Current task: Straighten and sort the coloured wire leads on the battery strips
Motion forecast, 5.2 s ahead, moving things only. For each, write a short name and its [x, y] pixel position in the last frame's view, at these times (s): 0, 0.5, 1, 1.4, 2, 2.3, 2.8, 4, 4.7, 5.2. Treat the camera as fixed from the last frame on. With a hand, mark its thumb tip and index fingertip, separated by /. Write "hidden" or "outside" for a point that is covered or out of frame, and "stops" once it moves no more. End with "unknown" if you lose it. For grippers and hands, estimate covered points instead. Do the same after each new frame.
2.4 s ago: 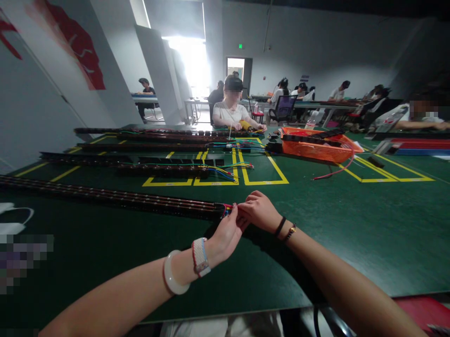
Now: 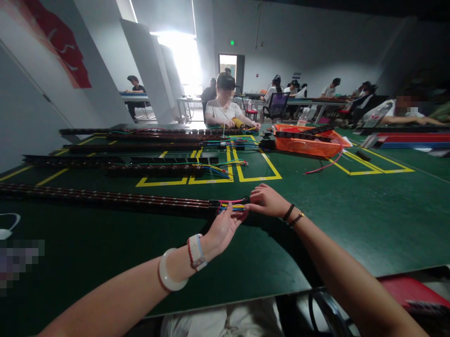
left hand: [233, 203]/[243, 205] [233, 205]/[248, 211] [234, 205]/[244, 206] [235, 206]/[244, 206] [248, 213]/[255, 228] [250, 214]/[255, 226] [248, 213]/[257, 223] [234, 202]/[241, 205] [236, 202]/[246, 204] [237, 205]/[246, 204]
right hand: [244, 207]/[256, 208] [241, 201]/[249, 206] [245, 198]/[256, 205] [244, 210]/[251, 218] [243, 208]/[256, 211] [243, 207]/[254, 205] [236, 209]/[235, 204] [236, 215]/[234, 203] [239, 203]/[245, 204] [237, 192]/[241, 197]

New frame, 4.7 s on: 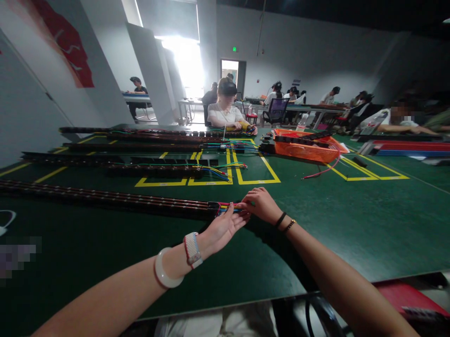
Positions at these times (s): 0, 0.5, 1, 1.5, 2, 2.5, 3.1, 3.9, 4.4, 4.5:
left hand: [235, 204]/[245, 206] [236, 207]/[244, 206] [236, 207]/[245, 207] [235, 206]/[247, 209] [236, 208]/[248, 210] [236, 208]/[245, 210] [243, 208]/[252, 225] [248, 213]/[255, 230] [246, 209]/[258, 230] [246, 209]/[258, 229]
right hand: [238, 205]/[244, 206] [236, 194]/[240, 200] [242, 196]/[248, 200] [242, 203]/[252, 208] [240, 204]/[248, 207] [243, 214]/[252, 221] [242, 210]/[253, 215] [234, 213]/[235, 209] [238, 211]/[238, 210] [238, 209]/[237, 210]

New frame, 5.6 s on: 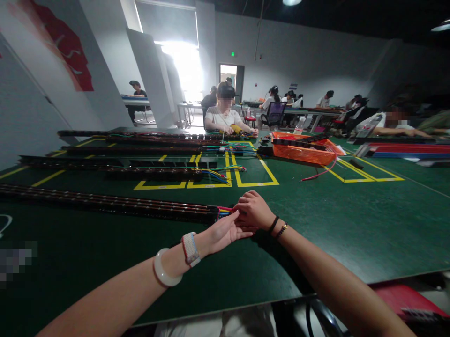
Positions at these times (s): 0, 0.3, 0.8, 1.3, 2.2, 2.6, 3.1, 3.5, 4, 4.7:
left hand: [242, 212]/[253, 217] [233, 208]/[239, 209] [232, 210]/[236, 210] [232, 207]/[241, 210] [234, 209]/[244, 214] [235, 209]/[243, 210] [235, 210]/[245, 213] [235, 210]/[248, 215] [236, 211]/[245, 213] [253, 222]/[258, 234]
right hand: [235, 214]/[234, 212] [233, 212]/[237, 213] [234, 218]/[234, 216] [240, 214]/[239, 211] [234, 191]/[238, 198] [243, 196]/[246, 198] [240, 208]/[250, 213] [240, 206]/[248, 211] [243, 217]/[252, 225] [237, 217]/[253, 224]

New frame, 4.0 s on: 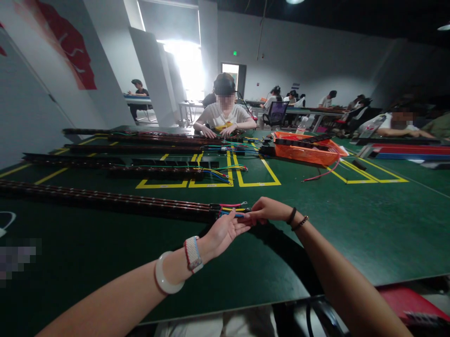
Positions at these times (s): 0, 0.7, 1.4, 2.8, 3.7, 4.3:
red, yellow and blue wire leads: [233, 210] [233, 210] [231, 209] [224, 208] [227, 209] [233, 207]
left hand: [237, 211]/[247, 214] [255, 223]/[261, 235] [254, 222]/[261, 236] [234, 207]/[239, 208] [233, 205]/[245, 210] [236, 207]/[246, 212]
right hand: [245, 217]/[254, 225] [239, 217]/[255, 224] [238, 205]/[237, 197] [237, 211]/[233, 210] [243, 210]/[247, 212] [231, 188]/[237, 196]

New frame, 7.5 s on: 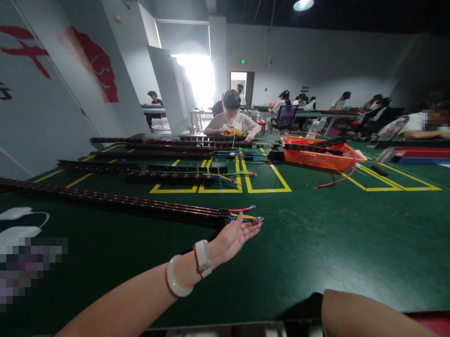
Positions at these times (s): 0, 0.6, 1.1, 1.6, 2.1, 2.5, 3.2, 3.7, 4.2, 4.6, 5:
red, yellow and blue wire leads: [243, 215] [242, 216] [242, 216] [242, 215] [242, 214] [242, 213] [241, 212] [239, 212] [237, 214] [233, 214] [232, 214]
left hand: [244, 214]/[256, 219] [244, 214]/[257, 219] [243, 214]/[254, 216] [243, 213]/[257, 221] [244, 213]/[256, 218] [245, 213]/[255, 218] [261, 227]/[267, 239] [262, 228]/[270, 241] [251, 217]/[263, 223] [242, 213]/[248, 216] [242, 213]/[248, 214]

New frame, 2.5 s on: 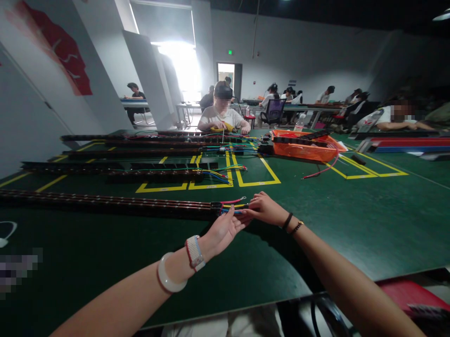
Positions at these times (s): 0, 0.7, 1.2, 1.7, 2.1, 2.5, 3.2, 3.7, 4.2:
red, yellow and blue wire leads: [233, 207] [233, 206] [231, 206] [229, 208] [225, 208] [224, 208] [231, 210] stops
left hand: [237, 207]/[246, 211] [252, 218]/[258, 230] [253, 220]/[261, 231] [243, 210]/[254, 215] [234, 206]/[239, 209] [234, 206]/[239, 207] [234, 204]/[246, 207] stops
right hand: [243, 213]/[255, 218] [241, 211]/[252, 214] [235, 212]/[234, 201] [235, 210]/[240, 210] [235, 211]/[241, 214] [237, 214]/[234, 207] [243, 207]/[242, 209] [239, 196]/[242, 201] [243, 203]/[252, 207]

